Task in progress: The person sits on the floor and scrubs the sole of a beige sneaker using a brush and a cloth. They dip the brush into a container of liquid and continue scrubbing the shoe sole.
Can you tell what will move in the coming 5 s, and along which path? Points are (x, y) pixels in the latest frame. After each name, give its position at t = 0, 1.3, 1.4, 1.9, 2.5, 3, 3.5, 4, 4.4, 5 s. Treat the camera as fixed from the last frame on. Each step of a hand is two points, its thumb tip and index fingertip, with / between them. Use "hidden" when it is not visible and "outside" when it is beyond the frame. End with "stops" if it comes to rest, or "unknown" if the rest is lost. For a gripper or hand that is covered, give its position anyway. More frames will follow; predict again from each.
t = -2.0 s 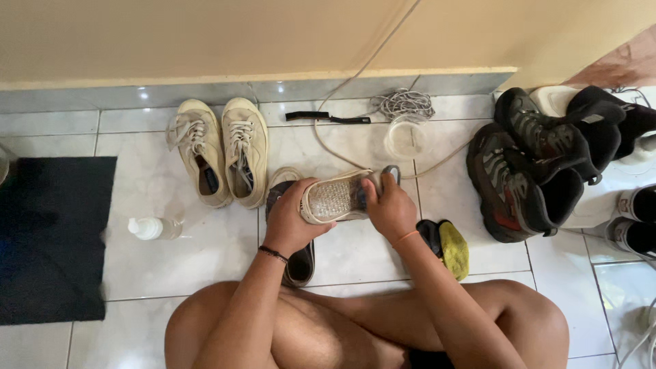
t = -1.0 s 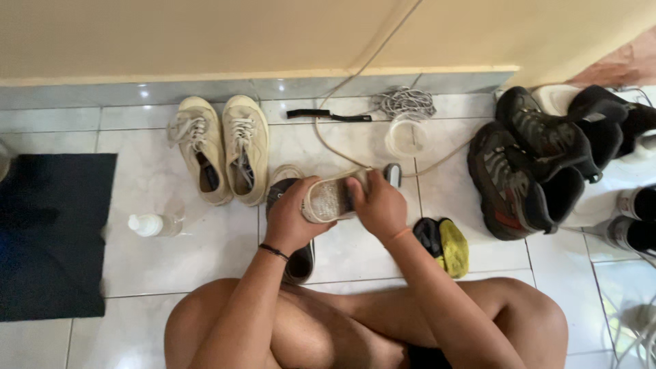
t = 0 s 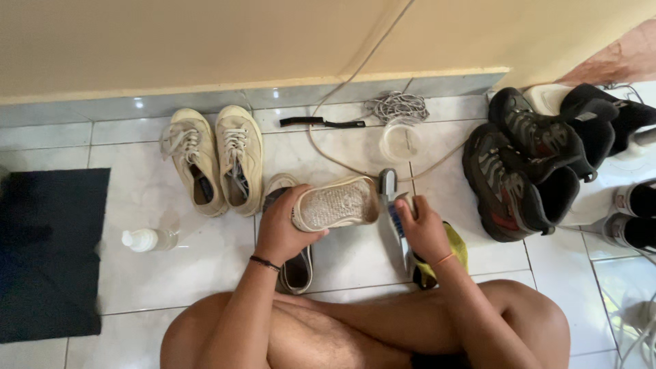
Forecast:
beige sneaker with brown sole: (334, 205) (328, 214) (328, 215) (327, 216) (335, 216) (338, 217) (334, 216) (339, 217) (320, 205) (317, 200)
wooden brush with blue bristles: (399, 216) (460, 211) stops
yellow and black cloth: (447, 253) (449, 253) (451, 247) (364, 199) (340, 227) (362, 251) (348, 239) (380, 248) (356, 249) (356, 249)
left hand: (323, 241)/(314, 191) (317, 249)/(304, 200) (318, 251)/(307, 201) (321, 249)/(312, 201) (327, 244)/(322, 208) (331, 249)/(322, 209) (333, 244)/(321, 206) (329, 252)/(320, 202) (319, 239)/(305, 193) (318, 234)/(297, 187)
right hand: (399, 209)/(410, 214) (449, 249)/(461, 239) (450, 235)/(463, 245) (361, 196)/(369, 188) (323, 242)/(318, 225) (386, 241)/(379, 235) (343, 250)/(335, 229) (391, 241)/(378, 231) (356, 219)/(375, 197) (343, 137)/(346, 131)

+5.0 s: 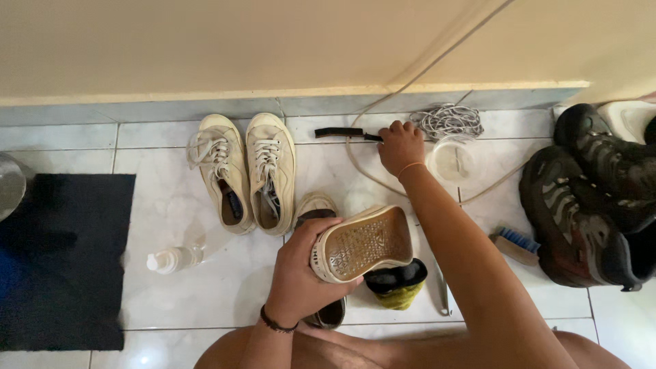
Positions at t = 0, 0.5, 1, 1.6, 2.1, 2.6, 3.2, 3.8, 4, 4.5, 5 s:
beige sneaker with brown sole: (362, 244) (373, 258) (373, 261) (377, 259) (377, 258) (375, 256) (377, 254) (375, 245) stops
thin black brush: (361, 134) (369, 137) (380, 152) (482, 174) (484, 174) (491, 178) (483, 198) stops
left hand: (361, 284)/(340, 228) (367, 297)/(356, 240) (364, 301)/(359, 239) (367, 298)/(363, 238) (367, 295)/(360, 235) (364, 295)/(358, 234) (367, 293)/(356, 234) (368, 286)/(352, 228) (369, 284)/(351, 225) (367, 283)/(347, 220) (365, 284)/(348, 226)
right hand: (381, 149)/(385, 142) (389, 150)/(388, 147) (397, 166)/(399, 159) (499, 193)/(502, 188) (501, 186)/(502, 183) (507, 195)/(512, 192) (496, 227)/(499, 218) (496, 226)/(498, 217) (489, 227)/(493, 219) (499, 223)/(499, 218) (498, 222)/(497, 214)

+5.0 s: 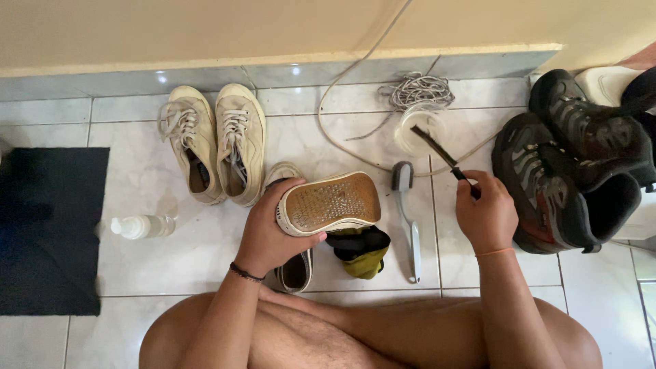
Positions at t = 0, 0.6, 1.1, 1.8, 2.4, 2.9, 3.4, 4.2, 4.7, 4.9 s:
beige sneaker with brown sole: (329, 204) (329, 203) (330, 202) (329, 202) (329, 203) (331, 202) (336, 205) (342, 221) (344, 216) (344, 216)
thin black brush: (451, 164) (446, 168) (454, 160) (458, 159) (446, 163) (447, 159) (475, 159) (358, 227) (373, 211) (370, 211)
left hand: (322, 242)/(305, 185) (321, 243)/(304, 184) (323, 239)/(303, 187) (324, 238)/(304, 185) (319, 242)/(306, 185) (322, 243)/(308, 185) (325, 242)/(311, 190) (329, 262)/(331, 211) (330, 256)/(326, 199) (331, 256)/(327, 202)
right hand: (467, 188)/(467, 181) (461, 192)/(463, 186) (470, 188)/(469, 182) (471, 189)/(473, 183) (462, 189)/(464, 184) (465, 187)/(465, 181) (483, 190)/(484, 183) (371, 217)/(390, 236) (392, 204)/(405, 222) (389, 207)/(400, 222)

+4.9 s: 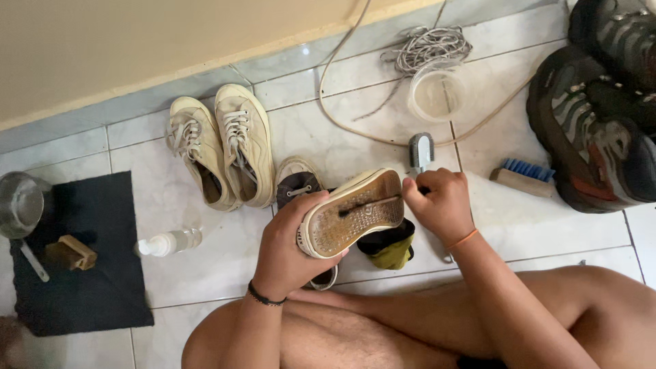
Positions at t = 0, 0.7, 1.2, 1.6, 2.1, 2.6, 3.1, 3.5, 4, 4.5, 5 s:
thin black brush: (386, 199) (389, 194) (391, 193) (379, 203) (390, 196) (382, 200) (395, 190) (396, 190) (386, 196) (400, 186) (395, 189)
right hand: (406, 191)/(422, 205) (412, 182)/(428, 201) (413, 183)/(429, 201) (405, 187)/(423, 207) (410, 185)/(427, 202) (403, 185)/(423, 206) (417, 180)/(435, 198) (421, 180)/(437, 200) (405, 186)/(419, 202) (423, 178)/(436, 193) (414, 180)/(427, 194)

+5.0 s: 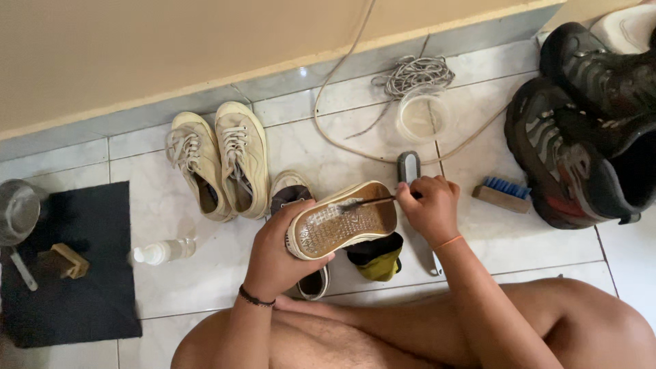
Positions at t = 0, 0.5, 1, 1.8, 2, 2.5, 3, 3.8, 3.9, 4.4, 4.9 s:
thin black brush: (382, 200) (394, 193) (369, 208) (365, 210) (395, 193) (378, 205) (370, 206) (374, 210) (386, 200) (374, 210) (374, 212)
right hand: (401, 192)/(412, 206) (415, 188)/(427, 204) (388, 198)/(402, 212) (383, 198)/(398, 214) (417, 189)/(431, 204) (398, 196)/(408, 211) (386, 196)/(398, 211) (389, 198)/(401, 213) (406, 192)/(418, 206) (392, 198)/(407, 215) (390, 199)/(404, 213)

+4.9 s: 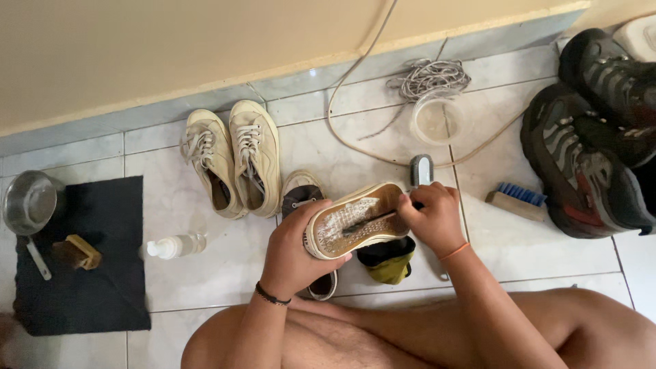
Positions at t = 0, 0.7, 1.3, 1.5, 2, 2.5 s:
thin black brush: (384, 215) (381, 217) (388, 210) (385, 212) (368, 221) (387, 205)

